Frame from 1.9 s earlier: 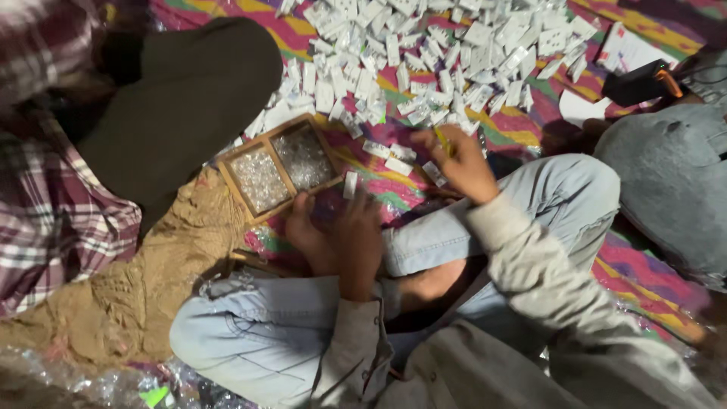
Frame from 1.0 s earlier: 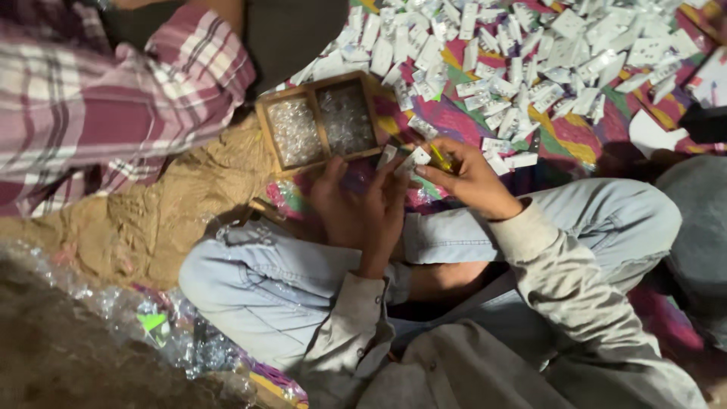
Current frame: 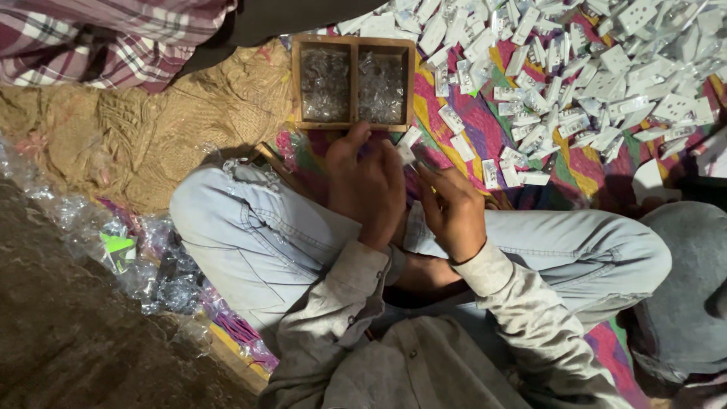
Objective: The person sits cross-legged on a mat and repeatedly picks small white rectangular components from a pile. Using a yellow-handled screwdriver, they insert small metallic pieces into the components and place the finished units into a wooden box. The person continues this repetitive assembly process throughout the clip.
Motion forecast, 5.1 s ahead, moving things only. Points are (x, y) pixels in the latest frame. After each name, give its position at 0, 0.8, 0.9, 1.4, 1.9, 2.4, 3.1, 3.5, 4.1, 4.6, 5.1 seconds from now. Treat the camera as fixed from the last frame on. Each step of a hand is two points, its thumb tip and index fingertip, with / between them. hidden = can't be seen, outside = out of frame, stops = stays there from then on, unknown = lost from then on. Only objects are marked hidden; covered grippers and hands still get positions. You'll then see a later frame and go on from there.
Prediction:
yellow-handled screwdriver: (423, 173) (432, 176) (438, 177) (434, 177) (474, 166) (471, 152) (474, 166) (465, 164) (464, 165) (462, 171) (483, 174)
small white rectangular component: (404, 155) (413, 160) (421, 161) (426, 166) (432, 162) (443, 177) (420, 173) (413, 179) (407, 175) (388, 173) (366, 163)
left hand: (390, 148)/(378, 138) (404, 150)/(394, 149) (407, 152)/(394, 148) (407, 154)/(385, 131) (411, 150)/(378, 130) (435, 158)/(442, 166) (398, 140)/(380, 130) (413, 143)/(404, 143) (405, 129)/(399, 135) (366, 132)/(381, 128) (336, 132)/(375, 133)
right hand: (423, 185)/(419, 166) (435, 188)/(433, 174) (440, 190)/(438, 173) (434, 181)/(446, 184) (440, 171)/(447, 146) (466, 170)/(465, 169) (449, 169)/(450, 168) (444, 170)/(442, 176) (445, 171)/(441, 170) (441, 179)/(440, 178) (456, 174)/(460, 177)

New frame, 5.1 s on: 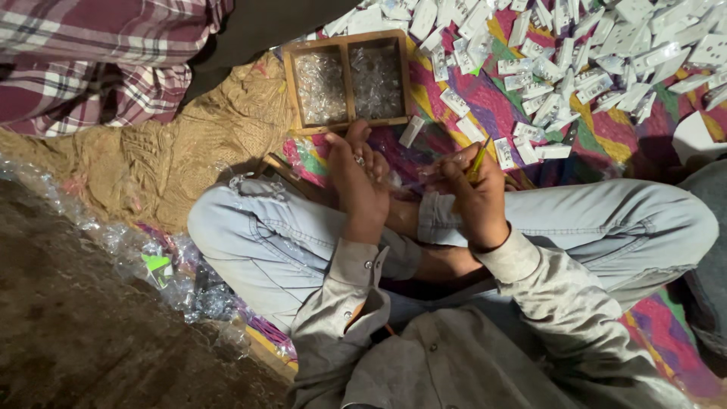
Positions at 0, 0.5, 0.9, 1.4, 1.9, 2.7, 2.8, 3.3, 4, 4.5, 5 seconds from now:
yellow-handled screwdriver: (478, 159) (456, 154) (419, 169) (414, 141) (457, 167) (573, 45) (552, 61) (493, 40) (443, 172) (429, 174) (433, 176)
small white rectangular component: (362, 162) (379, 165) (394, 166) (380, 179) (434, 170) hidden hidden hidden hidden hidden hidden
small white rectangular component: hidden hidden hidden hidden hidden hidden (522, 65) (484, 46) (402, 147) (404, 151) (410, 158)
left hand: (326, 136)/(367, 131) (348, 131)/(372, 128) (380, 140)/(372, 134) (345, 132)/(378, 155) (389, 134)/(427, 126) (361, 133)/(408, 146) (374, 133)/(413, 144) (394, 135)/(415, 131) (381, 133)/(375, 129) (383, 138)/(378, 134) (391, 144)/(380, 139)
right hand: (450, 163)/(455, 165) (453, 163)/(446, 133) (410, 184)/(399, 164) (409, 134)/(406, 114) (443, 163)/(444, 152) (537, 52)/(544, 38) (517, 80)/(537, 54) (471, 57)/(494, 22) (448, 196)/(441, 164) (431, 187)/(427, 167) (436, 176)/(450, 187)

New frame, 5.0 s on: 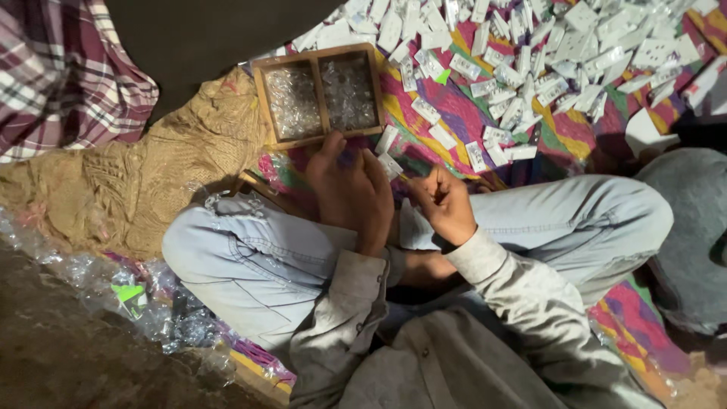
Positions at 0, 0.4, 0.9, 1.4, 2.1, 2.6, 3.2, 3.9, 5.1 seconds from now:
yellow-handled screwdriver: (411, 183) (414, 183) (404, 189) (433, 171) (450, 155) (441, 157) (458, 156) (479, 160) hidden
small white rectangular component: (389, 167) (398, 168) (400, 176) (393, 168) (416, 163) (398, 175) (394, 163) (399, 164) (384, 163)
left hand: (369, 155)/(358, 150) (375, 158)/(337, 137) (390, 159)/(391, 158) (368, 158)/(356, 149) (409, 155)/(394, 147) (383, 153)/(374, 149) (380, 144)/(361, 138) (375, 149)/(344, 137) (364, 152)/(366, 146)
right hand: (414, 183)/(428, 193) (410, 183)/(427, 194) (411, 195)/(433, 199) (444, 180)/(435, 180) (424, 163)/(426, 165) (419, 172)/(420, 173) (435, 162)/(440, 162) (443, 160)/(452, 129) (430, 172)/(430, 161)

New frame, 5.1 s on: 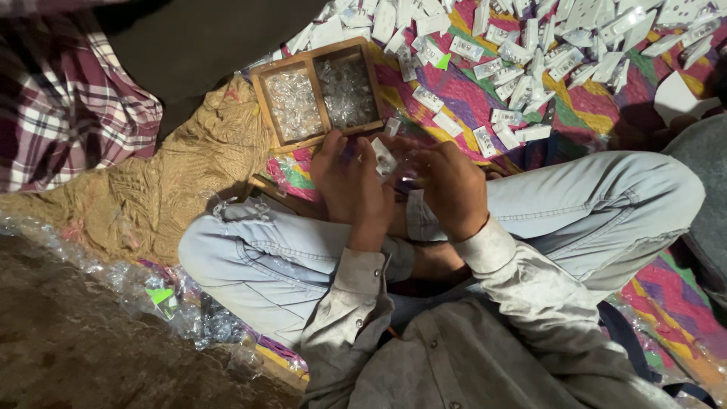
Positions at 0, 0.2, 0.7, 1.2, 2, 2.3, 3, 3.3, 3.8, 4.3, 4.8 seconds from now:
yellow-handled screwdriver: hidden hidden hidden (478, 150) (435, 172) (458, 166) (480, 157) (469, 139) (446, 178) (459, 167) (391, 149)
small white rectangular component: (383, 158) (387, 160) (359, 168) (364, 157) (395, 157) (390, 158) (386, 161) (386, 161) (403, 170) (398, 191) (380, 161)
left hand: (361, 149)/(363, 143) (364, 151)/(354, 139) (333, 142)/(347, 147) (338, 140)/(349, 145) (378, 152)/(375, 144) (358, 154)/(340, 138) (371, 149)/(360, 146) (364, 148)/(350, 137) (379, 157)/(383, 147) (371, 175)/(368, 166) (392, 153)/(392, 153)
right hand: (422, 165)/(419, 154) (427, 165)/(422, 152) (419, 201)/(411, 195) (440, 147)/(459, 118) (419, 171)/(417, 150) (429, 164)/(423, 158) (448, 146)/(448, 136) (472, 149)/(465, 126) (434, 179)/(424, 167) (427, 150)/(432, 144) (369, 161)/(368, 136)

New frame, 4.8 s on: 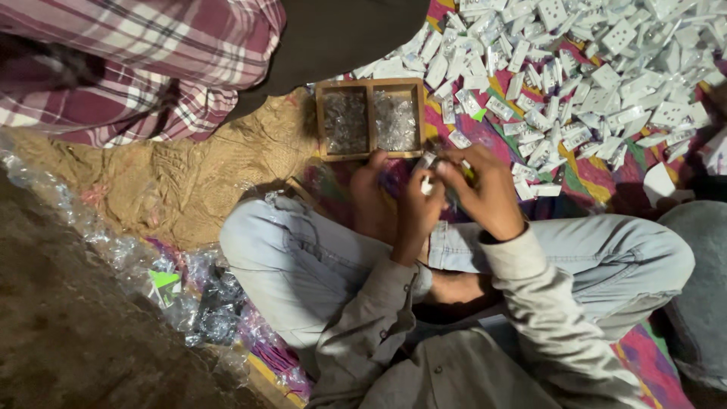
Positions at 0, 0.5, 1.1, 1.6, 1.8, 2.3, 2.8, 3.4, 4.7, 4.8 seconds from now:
yellow-handled screwdriver: (463, 167) (526, 167) (498, 184) (588, 129) outside (499, 171) (486, 135) (470, 173) (451, 193) (451, 192)
small white rectangular component: (427, 183) (430, 176) (439, 177) (628, 34) hidden hidden hidden hidden hidden hidden
small white rectangular component: (459, 140) (459, 140) (459, 140) (459, 140) (459, 140) (459, 140) (462, 141) (444, 175) (426, 183) (427, 182)
left hand: (441, 177)/(438, 177) (438, 163)/(432, 158) (415, 154)/(445, 149) (434, 158)/(450, 157) (421, 165)/(428, 158) (402, 150)/(437, 158) (421, 166)/(392, 152) (421, 161)/(436, 154) (428, 173)/(404, 160) (427, 174)/(401, 161)
right hand: (441, 173)/(445, 152) (523, 163)/(529, 140) (484, 180)/(482, 160) (643, 64)/(618, 61) outside (491, 154)/(483, 146) (470, 154)/(480, 132) (463, 182)/(461, 162) (460, 211)/(453, 186) (458, 206)/(452, 186)

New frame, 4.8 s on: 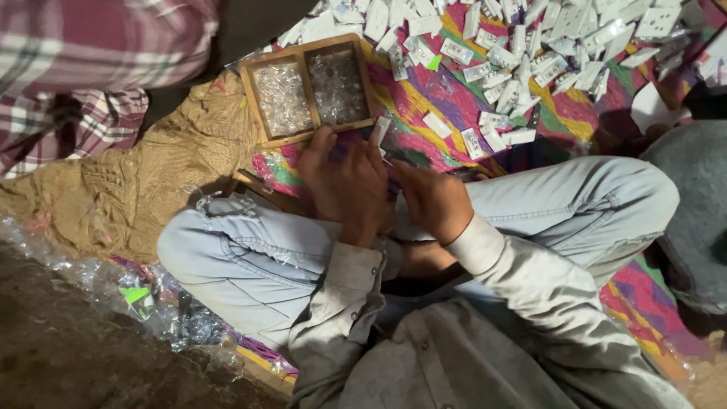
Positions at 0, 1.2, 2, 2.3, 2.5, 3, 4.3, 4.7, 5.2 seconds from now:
yellow-handled screwdriver: (394, 167) (394, 182) (395, 188) (393, 201) (404, 202) (501, 110) (422, 184) (421, 181) (474, 139)
small white rectangular component: (381, 153) (376, 168) (380, 174) (381, 193) (392, 193) (366, 175) hidden hidden (434, 152)
left hand: (365, 151)/(332, 141) (351, 149)/(318, 135) (370, 150)/(324, 135) (378, 178)/(346, 152) (395, 168)/(392, 197) (367, 148)/(369, 190) (397, 149)/(362, 121) (388, 150)/(389, 157) (435, 148)/(424, 130)
right hand: (404, 180)/(394, 160) (395, 187)/(417, 192) (389, 194)/(402, 192) (402, 204)/(405, 197) (401, 206)/(416, 199) (495, 124)/(487, 127) (416, 201)/(424, 174) (429, 195)/(427, 190) (461, 143)/(456, 139)

